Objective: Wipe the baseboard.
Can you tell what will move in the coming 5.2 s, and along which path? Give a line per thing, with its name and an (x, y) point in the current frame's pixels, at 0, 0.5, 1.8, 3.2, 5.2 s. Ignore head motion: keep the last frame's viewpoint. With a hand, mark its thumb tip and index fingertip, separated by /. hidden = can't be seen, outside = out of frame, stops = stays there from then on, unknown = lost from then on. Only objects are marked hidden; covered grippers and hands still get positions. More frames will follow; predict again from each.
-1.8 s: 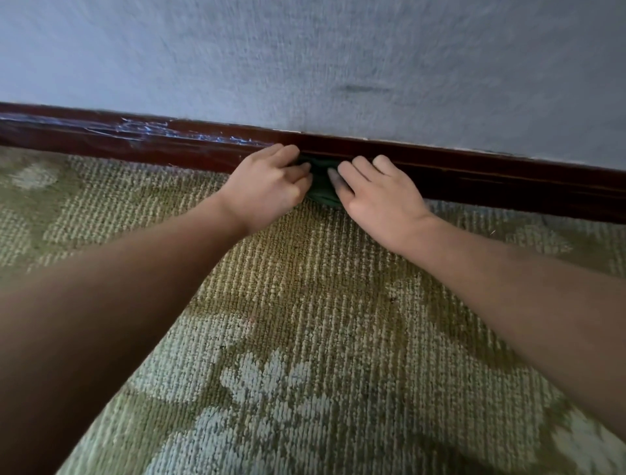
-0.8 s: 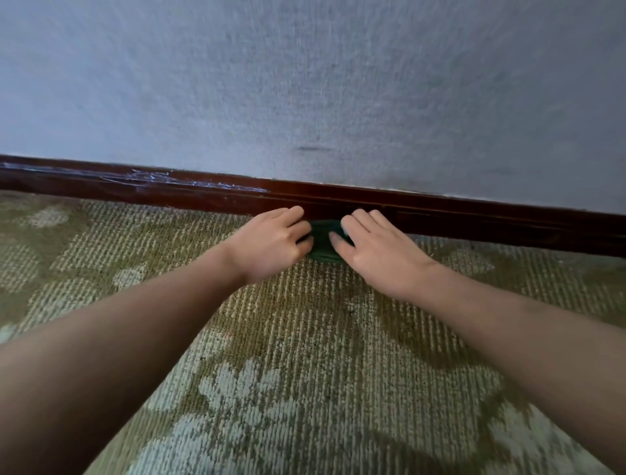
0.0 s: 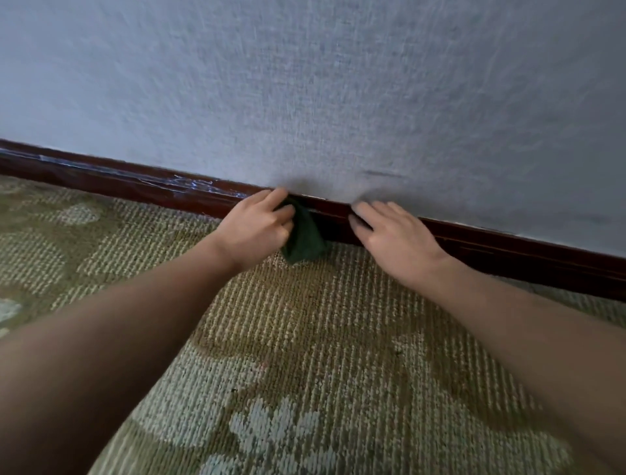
dark green cloth: (303, 233) (304, 225) (298, 226) (318, 265) (312, 219)
left hand: (276, 230)/(278, 228) (283, 218)/(287, 221) (280, 229)/(283, 225) (296, 262)/(299, 241) (271, 233)/(296, 208)
right hand: (375, 233)/(363, 220) (323, 262)/(313, 232) (325, 240)/(316, 226) (343, 257)/(338, 245) unknown

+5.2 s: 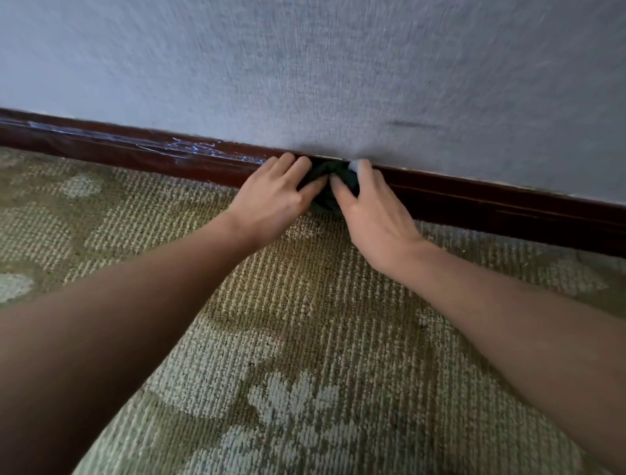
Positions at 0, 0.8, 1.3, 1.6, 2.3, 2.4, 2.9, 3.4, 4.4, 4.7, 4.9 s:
dark green cloth: (327, 183) (320, 183) (325, 186) (322, 186) (319, 184) (316, 183) (293, 180) (288, 176) (266, 178) stops
left hand: (282, 201)/(309, 172) (272, 196)/(297, 170) (289, 182)/(320, 161) (286, 185)/(317, 160) (294, 186)/(318, 157) (287, 187)/(315, 154) (279, 182)/(297, 157) (273, 180)/(288, 160) (236, 176)/(259, 154) (237, 171)/(263, 148) (236, 169)/(267, 148)

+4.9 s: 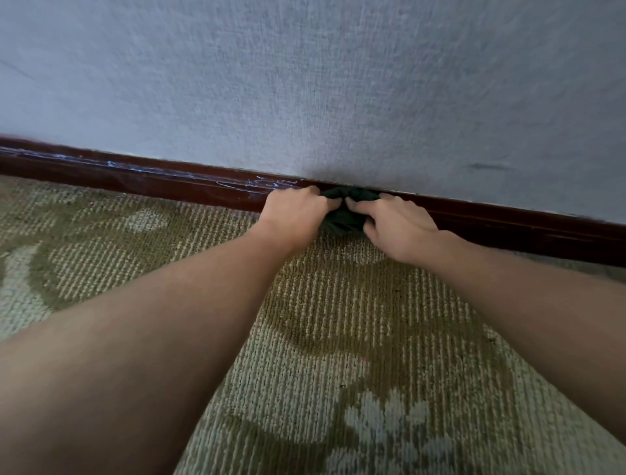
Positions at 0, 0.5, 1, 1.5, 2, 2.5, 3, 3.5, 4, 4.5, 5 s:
dark green cloth: (345, 209) (338, 209) (332, 207) (325, 216) (328, 204) (321, 203) (315, 202) (310, 203) (305, 200) (276, 199) (296, 203)
left hand: (319, 204)/(344, 185) (309, 213)/(331, 184) (300, 210)/(322, 179) (309, 213)/(315, 199) (303, 207)/(311, 185) (295, 212)/(304, 185) (280, 221)/(287, 206) (289, 211)/(290, 207) (288, 212)/(290, 207) (254, 201)/(257, 190) (268, 216)/(273, 205)
right hand: (363, 212)/(340, 190) (355, 218)/(338, 186) (348, 212)/(330, 184) (334, 223)/(324, 202) (342, 214)/(323, 184) (331, 211)/(315, 187) (322, 211)/(314, 189) (331, 217)/(317, 188) (332, 215)/(322, 201) (300, 202)/(286, 180) (322, 213)/(302, 185)

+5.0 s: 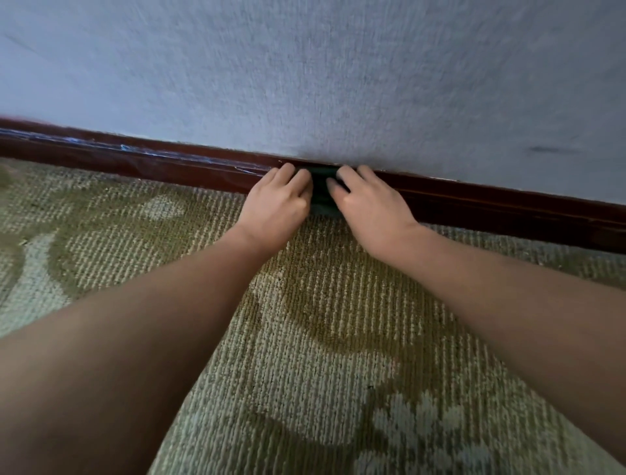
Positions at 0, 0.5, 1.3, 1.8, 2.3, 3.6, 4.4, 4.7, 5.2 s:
dark green cloth: (321, 190) (323, 184) (291, 183) (314, 192) (349, 191) (292, 194) (258, 187) (256, 179) (252, 178)
left hand: (291, 204)/(296, 192) (293, 204)/(298, 193) (257, 186)/(269, 175) (286, 197)/(288, 193) (319, 211)/(329, 199) (261, 215)/(267, 212) (228, 194)/(235, 192) (221, 191)/(227, 186) (215, 180)/(226, 177)
right hand: (351, 202)/(328, 170) (353, 200)/(335, 161) (320, 197)/(303, 166) (333, 197)/(322, 173) (373, 207)/(357, 173) (312, 194)/(300, 177) (283, 190)/(267, 165) (280, 182)/(263, 151) (270, 188)/(259, 162)

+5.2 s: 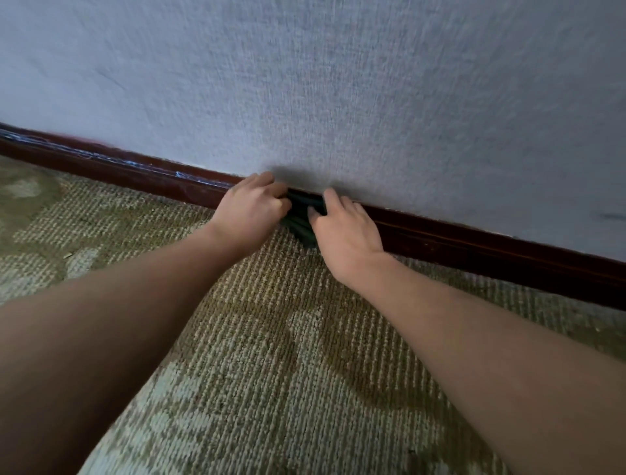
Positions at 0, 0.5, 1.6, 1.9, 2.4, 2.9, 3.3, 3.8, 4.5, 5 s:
dark green cloth: (301, 214) (300, 221) (336, 226) (317, 222) (288, 220) (284, 214) (283, 210) (286, 212) (270, 203) (263, 213)
left hand: (265, 214)/(276, 212) (271, 230)/(276, 230) (300, 224)/(309, 219) (281, 221)/(292, 218) (253, 223)/(263, 221) (254, 227)/(263, 229) (251, 214)/(259, 219) (258, 240)/(262, 238) (245, 223)/(246, 228) (235, 217)/(239, 219)
right hand: (319, 226)/(309, 199) (322, 234)/(308, 211) (367, 236)/(346, 201) (348, 231)/(332, 204) (314, 221)/(300, 200) (308, 216)/(296, 191) (304, 212)/(300, 201) (305, 219)/(298, 206) (289, 213)/(281, 202) (293, 231)/(279, 200)

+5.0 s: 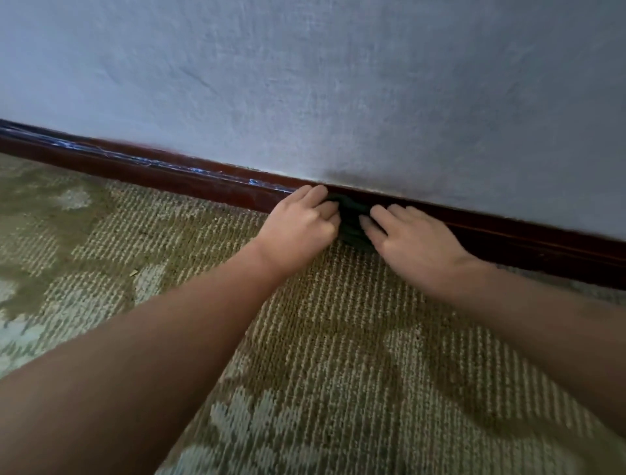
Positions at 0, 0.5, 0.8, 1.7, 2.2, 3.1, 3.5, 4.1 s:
dark green cloth: (351, 222) (351, 219) (347, 219) (288, 204) (263, 210) (271, 209) (278, 210) (280, 213)
left hand: (322, 228)/(325, 230) (313, 231)/(315, 237) (306, 219)/(324, 224) (245, 199)/(260, 195) (230, 203)/(248, 200) (240, 210)/(255, 206) (233, 226)/(244, 224) (246, 217)/(261, 216)
right hand: (386, 242)/(367, 208) (378, 226)/(369, 190) (374, 233)/(363, 199) (317, 213)/(307, 191) (289, 229)/(274, 193) (299, 227)/(288, 194) (309, 227)/(294, 191) (308, 235)/(292, 205)

